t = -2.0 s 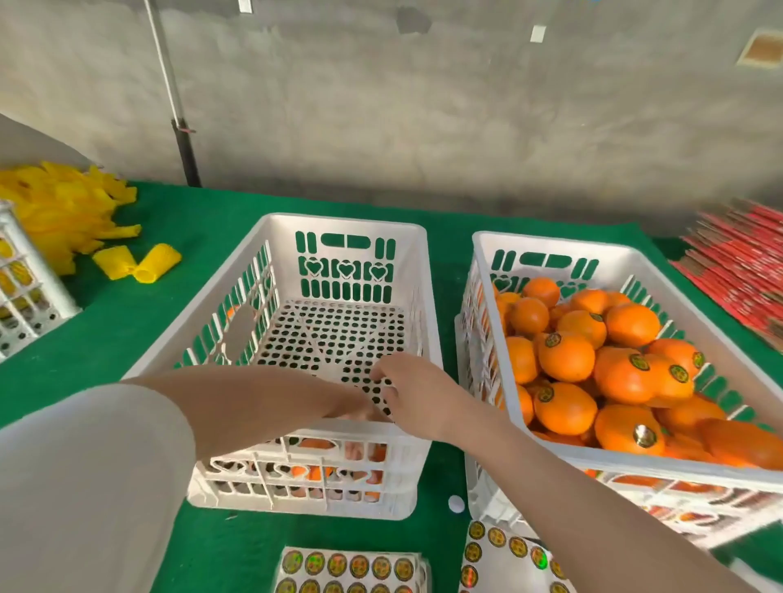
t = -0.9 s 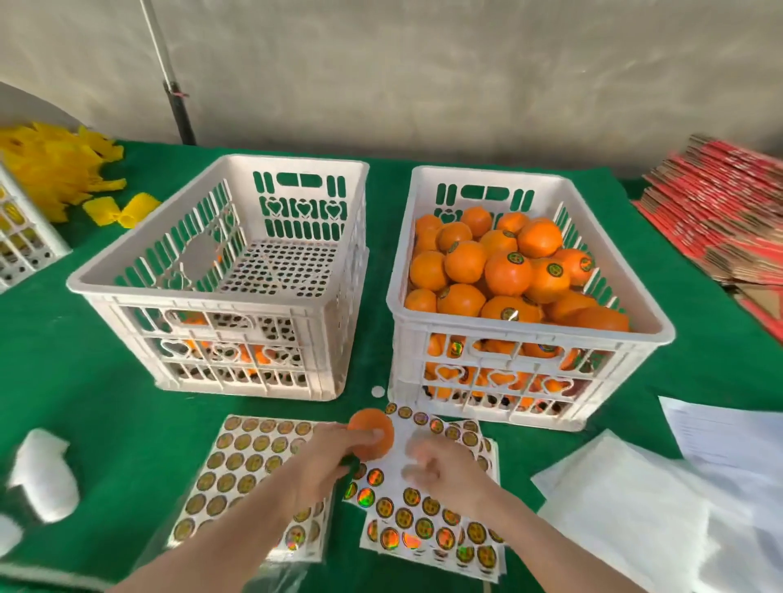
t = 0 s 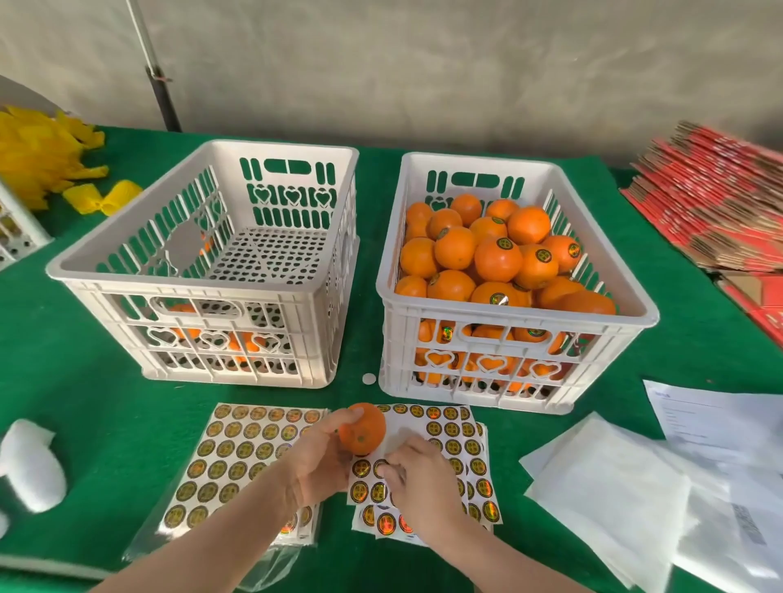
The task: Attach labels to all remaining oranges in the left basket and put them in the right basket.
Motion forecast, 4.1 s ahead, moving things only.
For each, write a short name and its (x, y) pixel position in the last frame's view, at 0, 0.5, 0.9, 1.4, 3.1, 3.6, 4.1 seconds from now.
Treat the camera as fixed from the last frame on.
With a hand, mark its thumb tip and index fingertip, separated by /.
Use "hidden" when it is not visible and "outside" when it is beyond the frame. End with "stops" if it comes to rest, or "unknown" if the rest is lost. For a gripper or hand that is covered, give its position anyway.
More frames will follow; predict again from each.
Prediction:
orange: (361, 428) (372, 436) (395, 363) (400, 321) (542, 288) stops
orange: (245, 345) (245, 345) (245, 345) (245, 345) (245, 345) (246, 277) (246, 208)
partly used sticker sheet: (404, 462) (394, 453) (396, 444) stops
round foil label: hidden (413, 432) (428, 294) (407, 320) (551, 278) stops
left hand: (367, 415)/(381, 430) (382, 442)/(372, 437) (373, 318)/(408, 334) (394, 291)/(419, 304) (269, 209)/(280, 202) unknown
right hand: (381, 465)/(385, 467) (411, 436)/(412, 433) (380, 379)/(428, 294) (406, 309)/(408, 321) (297, 239)/(293, 226) (255, 264)/(252, 267) (288, 243)/(269, 246)

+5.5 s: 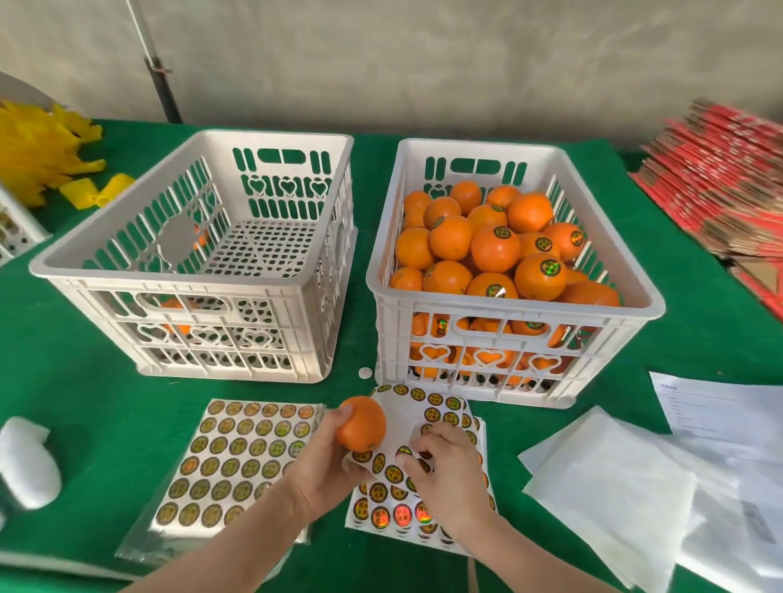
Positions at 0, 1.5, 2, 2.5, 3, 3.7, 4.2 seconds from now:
orange: (360, 423) (389, 299) (379, 289) (380, 291) (367, 299) (452, 296) (452, 296)
round foil label: (404, 454) (407, 267) (382, 297) (385, 295) (369, 296) (409, 263) (409, 263)
left hand: (366, 417)/(385, 416) (365, 267)/(401, 278) (366, 250)/(398, 267) (379, 257)/(391, 268) (355, 261)/(388, 276) (185, 223)/(194, 224) (188, 308)/(188, 313)
right hand: (396, 460)/(409, 454) (387, 301)/(398, 268) (377, 286)/(377, 299) (374, 276)/(385, 288) (331, 327)/(347, 246) (379, 238)/(385, 207) (253, 242)/(249, 225)

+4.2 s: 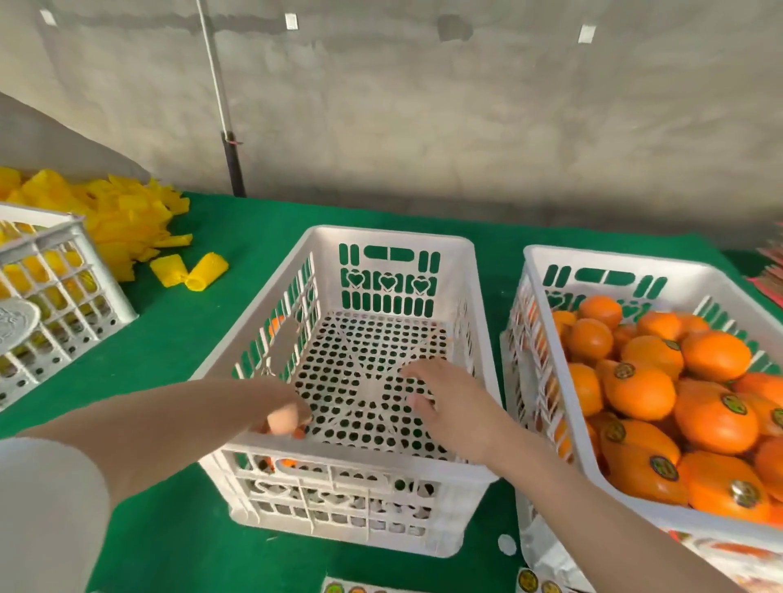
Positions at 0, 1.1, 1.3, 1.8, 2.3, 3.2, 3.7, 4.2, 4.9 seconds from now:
orange: (285, 438) outside outside outside outside outside outside outside outside
partly used sticker sheet: (538, 583) (538, 583) (538, 583) outside outside outside outside outside outside
left hand: (289, 432)/(288, 437) outside outside outside outside outside outside outside (780, 500)/(739, 498)
right hand: (408, 387)/(396, 360) outside outside outside outside outside outside outside outside

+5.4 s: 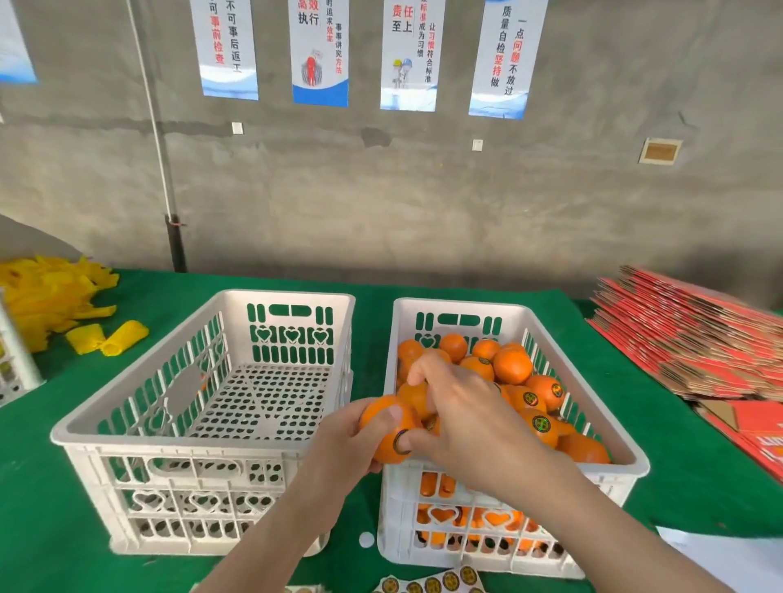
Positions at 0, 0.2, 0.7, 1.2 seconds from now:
orange: (390, 429) (391, 452) (462, 340) (455, 365)
round foil label: (403, 441) (400, 457) (470, 337) hidden
left hand: (393, 404)/(406, 417) (391, 426)/(410, 444) (409, 389)/(420, 372) (420, 400)/(417, 372)
right hand: (395, 424)/(407, 380) (373, 504)/(388, 415) (445, 352)/(464, 321) (444, 367)/(455, 368)

